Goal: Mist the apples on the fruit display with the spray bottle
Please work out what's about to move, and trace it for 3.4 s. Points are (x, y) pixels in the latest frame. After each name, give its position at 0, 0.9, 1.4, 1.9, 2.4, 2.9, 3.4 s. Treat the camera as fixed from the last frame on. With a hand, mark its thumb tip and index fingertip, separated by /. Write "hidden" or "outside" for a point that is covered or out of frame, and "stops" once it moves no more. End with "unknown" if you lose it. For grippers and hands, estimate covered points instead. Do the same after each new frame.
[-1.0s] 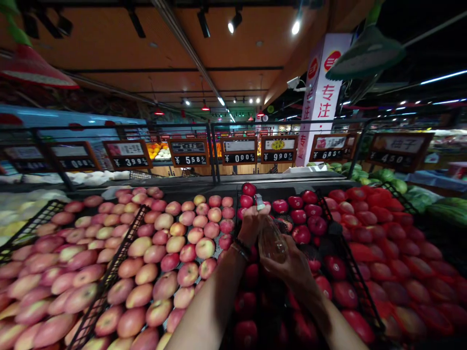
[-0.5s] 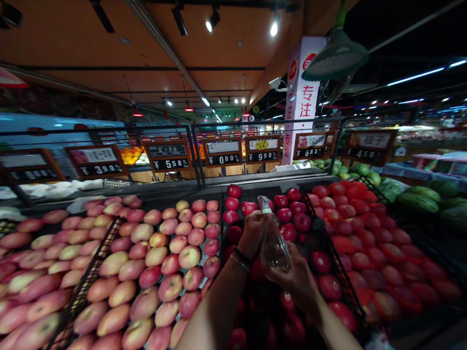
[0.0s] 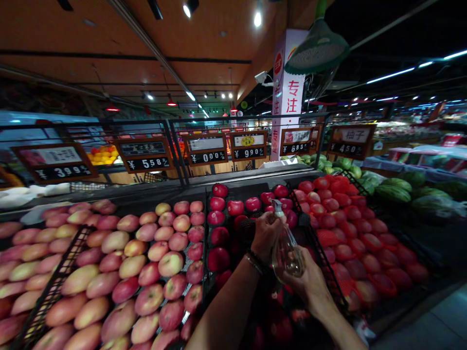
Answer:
clear spray bottle: (285, 248) (318, 239) (357, 330) outside outside (307, 280) (292, 242)
left hand: (287, 217)/(283, 220) (321, 216)/(312, 219) (356, 293)/(345, 288) outside (343, 322)/(329, 311) (306, 254)/(298, 250) (293, 220)/(288, 220)
right hand: (278, 266)/(288, 250) (315, 259)/(321, 245) outside/(361, 331) outside outside (305, 304)/(310, 282) (288, 263)/(295, 248)

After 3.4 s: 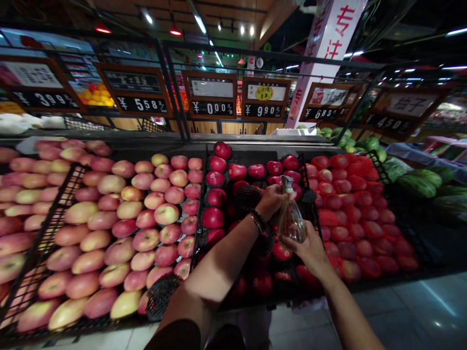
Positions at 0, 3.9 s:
clear spray bottle: (290, 217) (220, 206)
left hand: (298, 194)/(291, 193) (224, 182)/(221, 185)
right hand: (281, 236)/(291, 222) (208, 224)/(224, 212)

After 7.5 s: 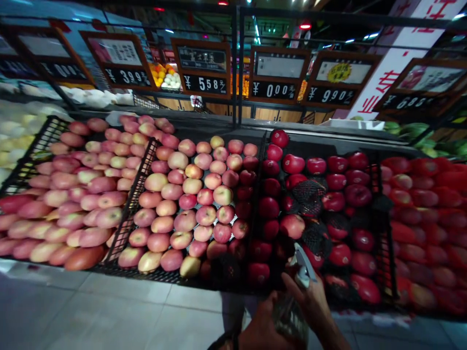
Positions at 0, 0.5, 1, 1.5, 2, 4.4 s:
clear spray bottle: (293, 304) (306, 301) (333, 307) (369, 322) (376, 293) (381, 201)
left hand: outside/(295, 301) (308, 347)/(304, 305) (333, 337)/(330, 306) outside/(359, 324) (388, 333)/(371, 296) (393, 239)/(367, 208)
right hand: (284, 274)/(287, 264) (299, 267)/(302, 265) (336, 271)/(337, 273) (375, 285)/(375, 285) (376, 253)/(377, 254) unknown

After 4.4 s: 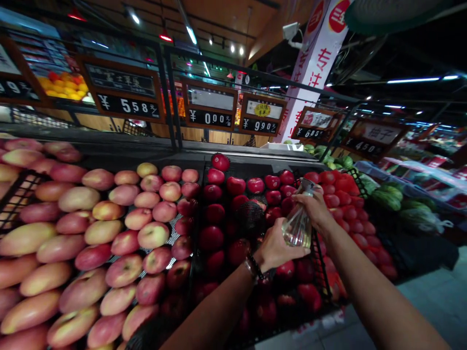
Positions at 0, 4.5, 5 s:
clear spray bottle: (299, 220) (122, 252) hidden
left hand: (310, 255)/(292, 227) (112, 278)/(124, 271) unknown

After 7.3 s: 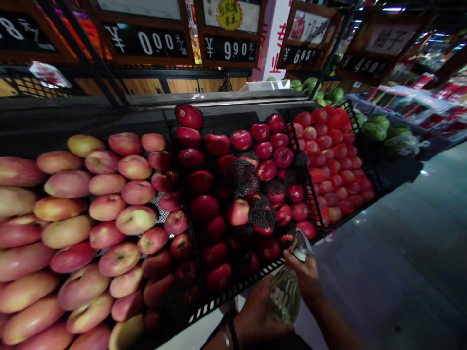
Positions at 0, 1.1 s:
clear spray bottle: (287, 285) (275, 293)
left hand: (292, 338)/(286, 283) (284, 343)/(275, 288)
right hand: (284, 249)/(287, 252) (267, 260)/(269, 258)

